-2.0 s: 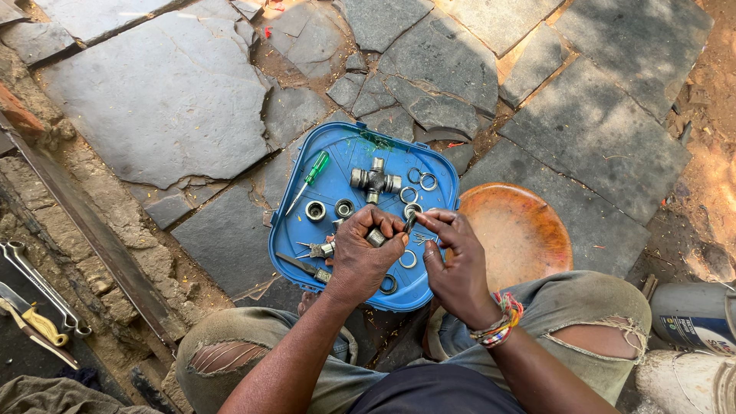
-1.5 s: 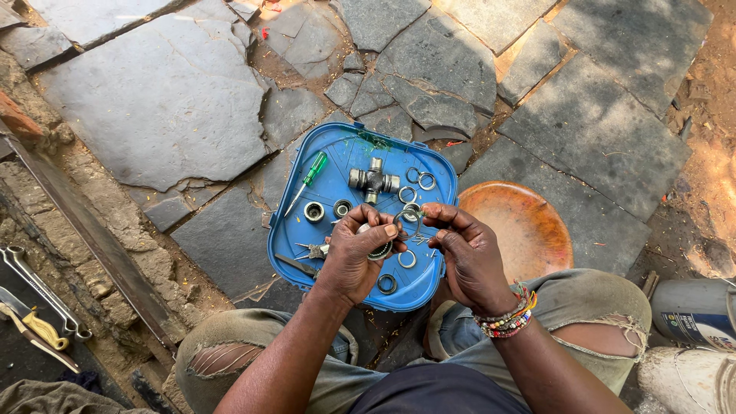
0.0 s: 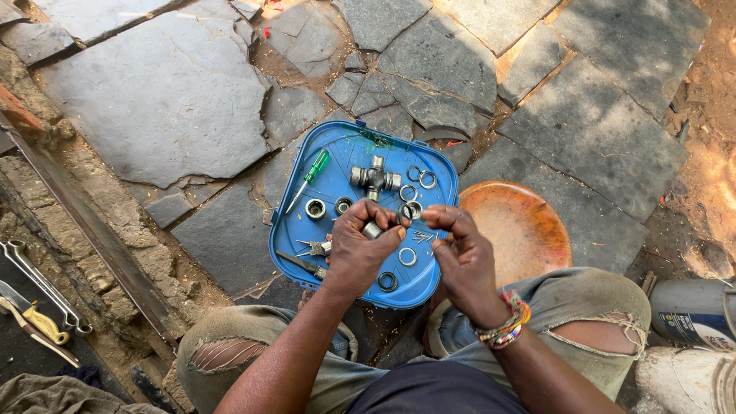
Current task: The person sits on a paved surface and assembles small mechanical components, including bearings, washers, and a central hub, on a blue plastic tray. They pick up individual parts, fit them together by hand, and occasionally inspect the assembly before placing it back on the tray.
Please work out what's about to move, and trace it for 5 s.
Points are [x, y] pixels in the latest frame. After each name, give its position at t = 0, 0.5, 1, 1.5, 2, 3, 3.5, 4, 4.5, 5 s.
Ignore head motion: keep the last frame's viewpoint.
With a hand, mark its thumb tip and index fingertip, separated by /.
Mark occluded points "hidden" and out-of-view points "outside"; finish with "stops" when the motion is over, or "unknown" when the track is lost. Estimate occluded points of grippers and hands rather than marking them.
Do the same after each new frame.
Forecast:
steel bearing cup: [371, 230] [391, 244] [382, 240] [386, 249] [377, 244] [377, 240] [383, 245] stops
black rubber seal ring: [406, 215] [413, 231] [416, 238] [422, 232] [415, 226] [405, 213] [415, 225] [399, 247] [392, 249] [390, 248]
left hand: [402, 232]/[385, 228] [415, 248]/[397, 245] [406, 243]/[390, 230] [405, 240]/[394, 228] [391, 230]/[381, 221] [386, 221]/[374, 215] [378, 210]/[388, 222] [362, 205]/[384, 226] [369, 207]/[387, 227] [368, 209]/[387, 226]
right hand: [434, 246]/[425, 218] [430, 247]/[415, 219] [433, 247]/[416, 223] [439, 257]/[417, 233] [457, 244]/[438, 214] [420, 251]/[422, 218] [425, 240]/[428, 227] [413, 248]/[413, 243] [403, 249]/[409, 248] [396, 263]/[395, 235]

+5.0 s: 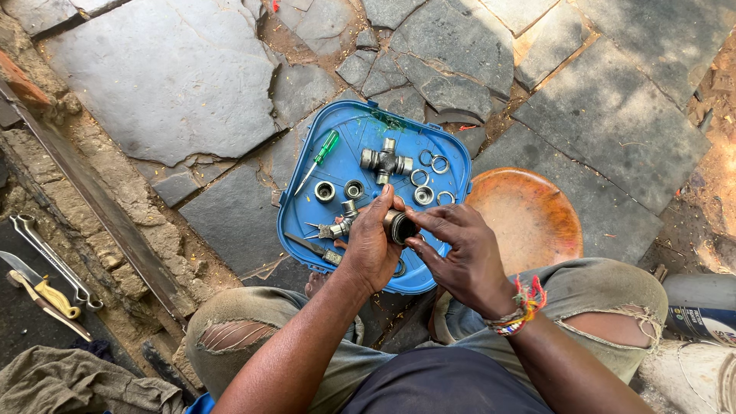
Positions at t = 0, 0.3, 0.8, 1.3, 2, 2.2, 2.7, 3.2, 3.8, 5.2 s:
steel bearing cup: [398, 227] [394, 227] [398, 228] [396, 219] [375, 201] [380, 202] [400, 220] [402, 222] stops
black rubber seal ring: [405, 229] [397, 227] [401, 228] [398, 218] [376, 200] [381, 201] [402, 219] hidden hidden hidden
thin silver metal ring: [421, 241] [421, 241] [421, 241] [421, 241] [419, 240] [419, 241] [424, 209] [406, 222] [404, 227] [406, 220]
left hand: [382, 189]/[401, 207] [384, 193]/[398, 206] [401, 209]/[395, 207] [390, 194]/[398, 200] [371, 179]/[373, 181] [373, 179]/[379, 183] [394, 193]/[399, 199] [395, 196]/[405, 205] [392, 197]/[405, 205] [392, 199]/[403, 198]
right hand: [411, 244]/[410, 215] [406, 243]/[402, 217] [407, 239]/[407, 213] [423, 236]/[437, 198] [415, 252]/[418, 228] [413, 249]/[419, 228] [419, 223]/[421, 191] [413, 233]/[403, 200] [407, 247]/[403, 209] [404, 244]/[404, 208]

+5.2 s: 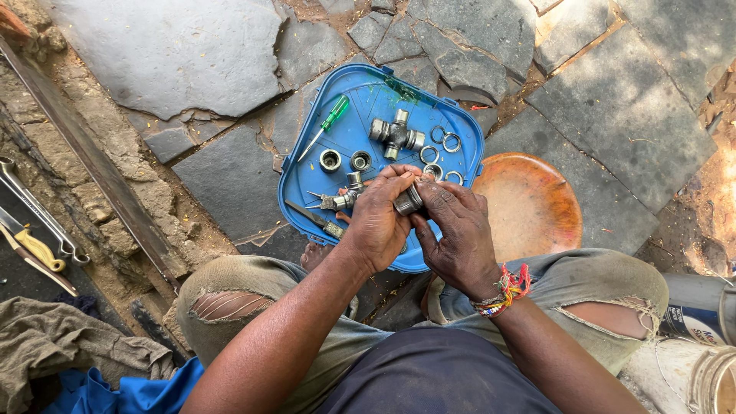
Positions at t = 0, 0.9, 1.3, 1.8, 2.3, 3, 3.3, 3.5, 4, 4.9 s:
steel bearing cup: [407, 200] [427, 204] [405, 210] [397, 212] [401, 212] [424, 250] [411, 249] [412, 250] [414, 237] [424, 216]
thin silver metal ring: [415, 197] [433, 196] [415, 204] [407, 207] [409, 204] [428, 239] [417, 239] [418, 241] [422, 227] [437, 214]
left hand: [404, 172]/[415, 172] [405, 173]/[426, 183] [371, 162]/[401, 190] [366, 161]/[393, 190] [380, 162]/[397, 195] [412, 221]/[418, 233] [362, 195]/[411, 229] [383, 197]/[408, 230] [373, 185]/[415, 209] [409, 184]/[427, 199]
right hand: [413, 221]/[418, 182] [414, 225]/[429, 193] [398, 241]/[418, 211] [392, 243]/[409, 211] [401, 243]/[411, 207] [414, 268]/[439, 226] [410, 270]/[433, 230] [408, 269]/[432, 230] [415, 257]/[437, 220] [439, 236]/[445, 221]

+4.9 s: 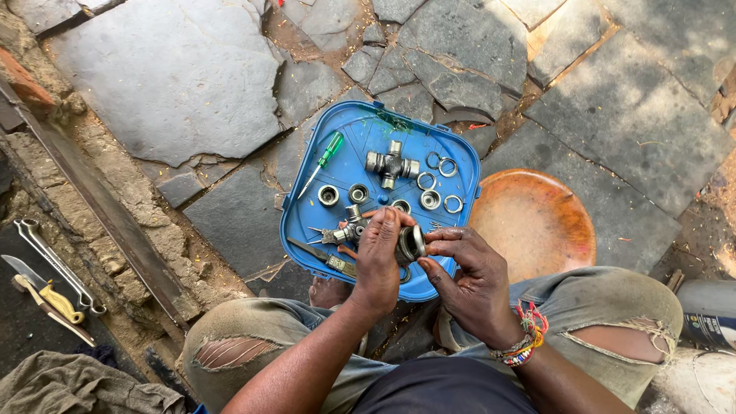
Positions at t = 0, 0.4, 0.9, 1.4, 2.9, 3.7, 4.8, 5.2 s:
steel bearing cup: [407, 244] [403, 241] [358, 214] [334, 198] [269, 186] [285, 188] [290, 189] [319, 197]
thin silver metal ring: [419, 241] [432, 223] [417, 244] [416, 248] stops
metal seal retainer ring: [404, 274] [404, 274] [404, 274] [404, 274] [404, 274] [404, 274] [401, 265] [405, 251]
dark rubber washer ring: hidden hidden [393, 276] [393, 276] [393, 276] [393, 276] [400, 265] [404, 251]
left hand: [389, 214]/[409, 227] [380, 205]/[410, 222] [331, 182]/[358, 197] [305, 168]/[334, 180] [225, 159]/[262, 166] [243, 157]/[281, 167] [254, 158]/[287, 169] [297, 165]/[319, 176]
right hand: [422, 264]/[426, 249] [453, 231]/[445, 229] [416, 251]/[420, 252] [410, 260]/[417, 256] [425, 243]/[425, 239] [418, 250]/[416, 246] [401, 270]/[405, 270] [417, 245]/[412, 247]

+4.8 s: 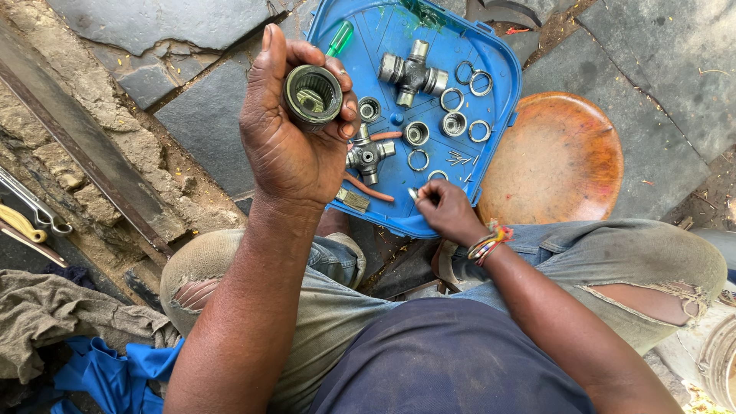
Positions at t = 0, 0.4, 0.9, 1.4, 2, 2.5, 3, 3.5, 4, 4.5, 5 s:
steel bearing cup: [312, 95] [350, 110] [406, 151] [438, 174] [437, 176] [435, 170] [432, 167] [436, 167] [436, 165] [432, 172] [433, 173]
metal seal retainer ring: [416, 195] [429, 183] [465, 166] [464, 164] [464, 168] [474, 150] [440, 165] [441, 168] [440, 164] [438, 170] [440, 172]
dark rubber washer ring: [416, 195] [429, 183] [465, 166] [471, 171] [479, 177] [479, 185] [478, 192] [471, 194] [475, 187] [469, 189] [469, 190]
left hand: [259, 40]/[308, 64] [323, 58]/[352, 78] [394, 95]/[419, 127] [450, 136]/[447, 150] [449, 128]/[449, 152] [426, 113]/[451, 145] [426, 118]/[451, 142] [437, 137]/[447, 141] [437, 134]/[444, 137] [435, 140]/[440, 136] [437, 153]/[440, 132]
right hand: [417, 201]/[421, 202] [446, 178]/[439, 180] [490, 153]/[478, 162] [478, 170]/[482, 165] [452, 171]/[456, 163] [486, 157]/[497, 155] [445, 185]/[453, 176] [438, 191]/[445, 179] [448, 182]/[455, 154] [439, 188]/[448, 148] [440, 189]/[447, 149]

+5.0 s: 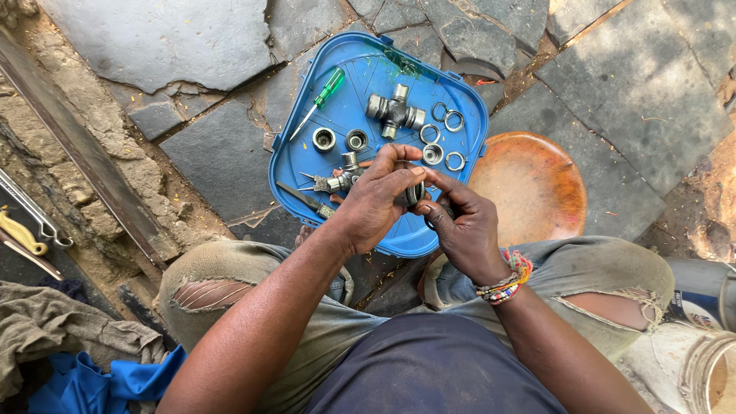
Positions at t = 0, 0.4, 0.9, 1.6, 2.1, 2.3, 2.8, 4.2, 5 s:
steel bearing cup: [413, 191] [406, 184] [395, 178] [403, 177] [420, 191] [421, 194] [417, 192] [344, 129] [343, 131]
metal seal retainer ring: [419, 190] [410, 183] [397, 178] [405, 177] [423, 191] [426, 194] [428, 192] [421, 90] [407, 77]
dark rubber washer ring: [445, 207] [450, 200] [417, 214] [410, 220] [412, 226] [412, 226] [412, 226] [412, 226] hidden
left hand: [415, 173]/[418, 157] [406, 160]/[405, 153] [389, 158]/[390, 149] [400, 155]/[399, 145] [416, 166]/[422, 160] [420, 163]/[424, 165] [416, 158]/[423, 166] [323, 97]/[343, 105] [324, 100]/[344, 106]
right hand: [419, 205]/[424, 171] [442, 197]/[438, 175] [413, 217]/[409, 203] [411, 214]/[414, 195] [440, 212]/[446, 171] [423, 219]/[432, 170] [422, 217]/[431, 170] [423, 84]/[423, 87] [411, 82]/[412, 84]

